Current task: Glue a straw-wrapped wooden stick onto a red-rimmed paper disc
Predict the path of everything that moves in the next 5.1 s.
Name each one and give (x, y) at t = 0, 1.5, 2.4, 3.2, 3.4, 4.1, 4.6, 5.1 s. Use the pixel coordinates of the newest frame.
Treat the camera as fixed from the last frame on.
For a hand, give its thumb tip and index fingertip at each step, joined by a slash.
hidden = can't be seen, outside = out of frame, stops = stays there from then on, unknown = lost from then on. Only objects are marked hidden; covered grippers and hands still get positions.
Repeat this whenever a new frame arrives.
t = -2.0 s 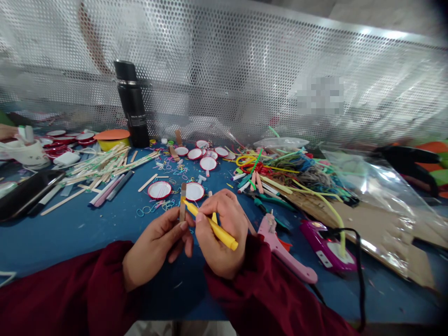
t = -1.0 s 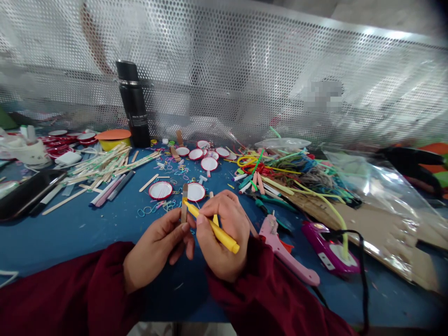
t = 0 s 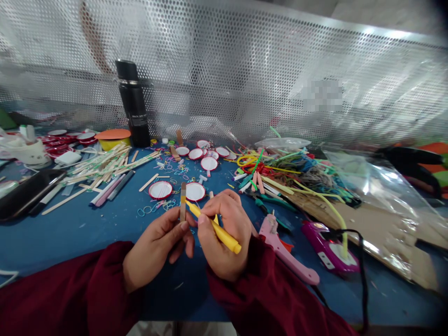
flat brown stick: (183, 204) (184, 205) (178, 195) (188, 182) stops
yellow marker: (215, 228) (215, 228) (215, 219) (216, 197) (216, 196) (216, 197) (215, 195) (219, 189)
left hand: (193, 219)/(195, 225) (193, 219)/(194, 226) (190, 206)/(191, 210) (199, 194)/(202, 196) (199, 194)/(203, 197) (204, 194)/(204, 198) (201, 192)/(202, 198) (199, 193)/(199, 199)
right hand: (207, 215)/(206, 222) (207, 216)/(208, 223) (206, 207)/(205, 209) (202, 192)/(204, 183) (202, 192)/(204, 183) (202, 192)/(204, 183) (202, 192)/(204, 183) (214, 183)/(205, 177)

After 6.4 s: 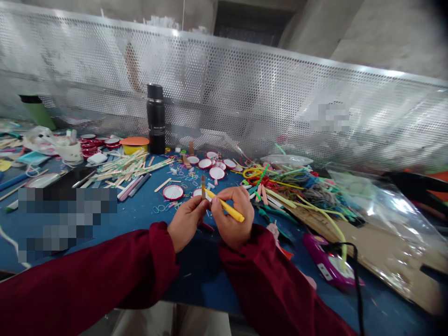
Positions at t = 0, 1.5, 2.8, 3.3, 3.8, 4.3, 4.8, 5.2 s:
yellow marker: (225, 205) (230, 201) stops
right hand: (217, 197)/(219, 202) (215, 191)/(217, 198) (214, 191)/(215, 197) (214, 191)/(216, 197) (214, 191)/(216, 196) (215, 191)/(215, 196) (216, 191)/(216, 197) (217, 189)/(219, 193)

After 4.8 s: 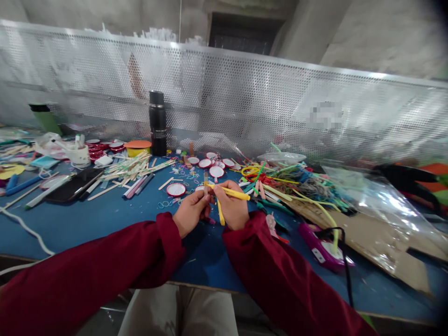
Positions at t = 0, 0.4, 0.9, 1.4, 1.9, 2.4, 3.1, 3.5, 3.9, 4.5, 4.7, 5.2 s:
flat brown stick: (206, 184) (204, 183) (205, 184) (205, 184) (206, 184) (205, 185) (205, 185) (205, 185) (206, 186) (207, 188) (207, 188) (207, 193)
left hand: (215, 193)/(213, 202) (214, 193)/(212, 201) (215, 192)/(210, 204) (215, 193)/(211, 202) (216, 193)/(212, 202) (214, 194)/(212, 202) (214, 195)/(210, 203) (216, 194)/(210, 204) (218, 195)/(213, 203) (216, 197)/(214, 206) (217, 198)/(214, 206) (224, 203)/(216, 206)

